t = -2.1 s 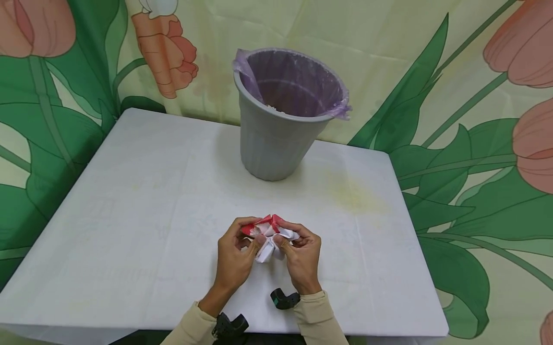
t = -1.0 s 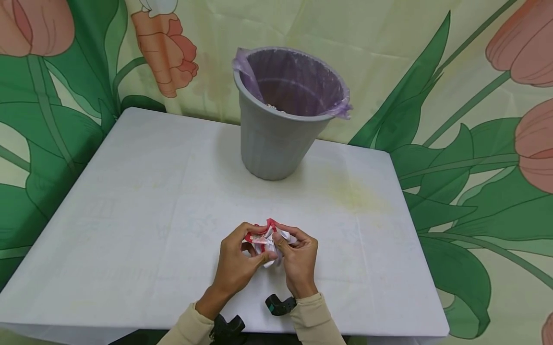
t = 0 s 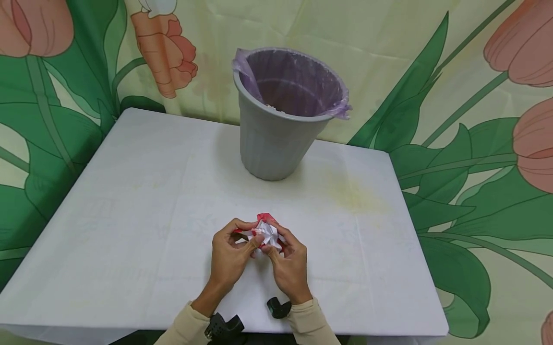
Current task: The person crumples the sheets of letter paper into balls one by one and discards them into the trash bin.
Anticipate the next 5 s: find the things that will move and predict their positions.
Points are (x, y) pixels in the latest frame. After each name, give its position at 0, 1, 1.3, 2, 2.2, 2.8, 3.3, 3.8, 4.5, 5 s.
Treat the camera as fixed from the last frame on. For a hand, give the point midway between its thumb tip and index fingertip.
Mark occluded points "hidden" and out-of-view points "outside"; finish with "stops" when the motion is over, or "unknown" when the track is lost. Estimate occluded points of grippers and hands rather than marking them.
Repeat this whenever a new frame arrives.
left hand: (263, 234) (274, 235) (270, 233) (265, 232) (263, 230) (263, 229) (268, 232) (269, 240) (265, 233) (264, 237)
right hand: (265, 235) (277, 229) (274, 233) (268, 235) (264, 237) (273, 230) (273, 236) (267, 239) (272, 223) (266, 224)

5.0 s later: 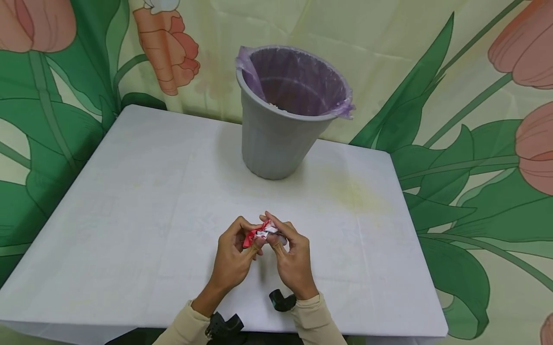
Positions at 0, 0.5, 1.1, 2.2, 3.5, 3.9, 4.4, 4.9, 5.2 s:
right hand: (268, 224) (266, 227) (275, 225) (270, 235) (272, 233) (270, 229) (267, 228) (272, 221) (268, 220)

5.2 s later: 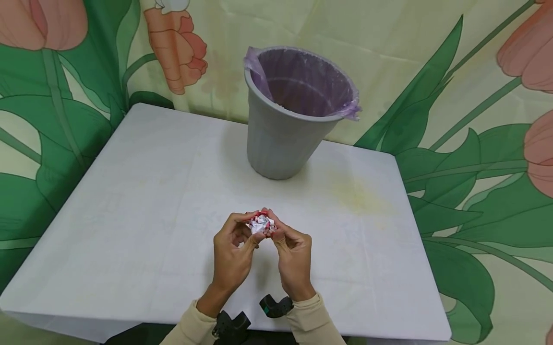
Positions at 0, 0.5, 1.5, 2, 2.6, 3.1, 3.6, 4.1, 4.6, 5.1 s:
crumpled red and white paper: (262, 225) (262, 227) (264, 231) (268, 232) (263, 230) (262, 230) (267, 227) (271, 227) (270, 222) (272, 219)

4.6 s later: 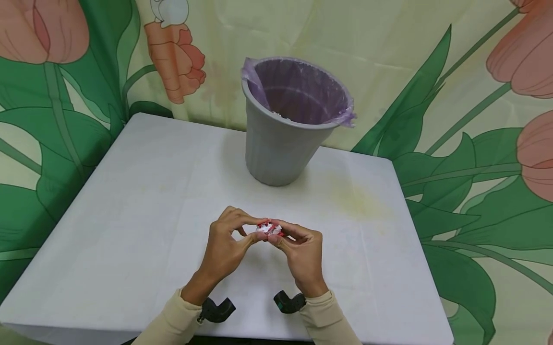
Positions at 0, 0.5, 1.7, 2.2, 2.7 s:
crumpled red and white paper: (269, 229) (270, 225) (286, 167) (295, 140) (302, 115)
left hand: (268, 229) (267, 223) (282, 161) (290, 134) (299, 109)
right hand: (272, 230) (274, 225) (291, 167) (301, 139) (310, 115)

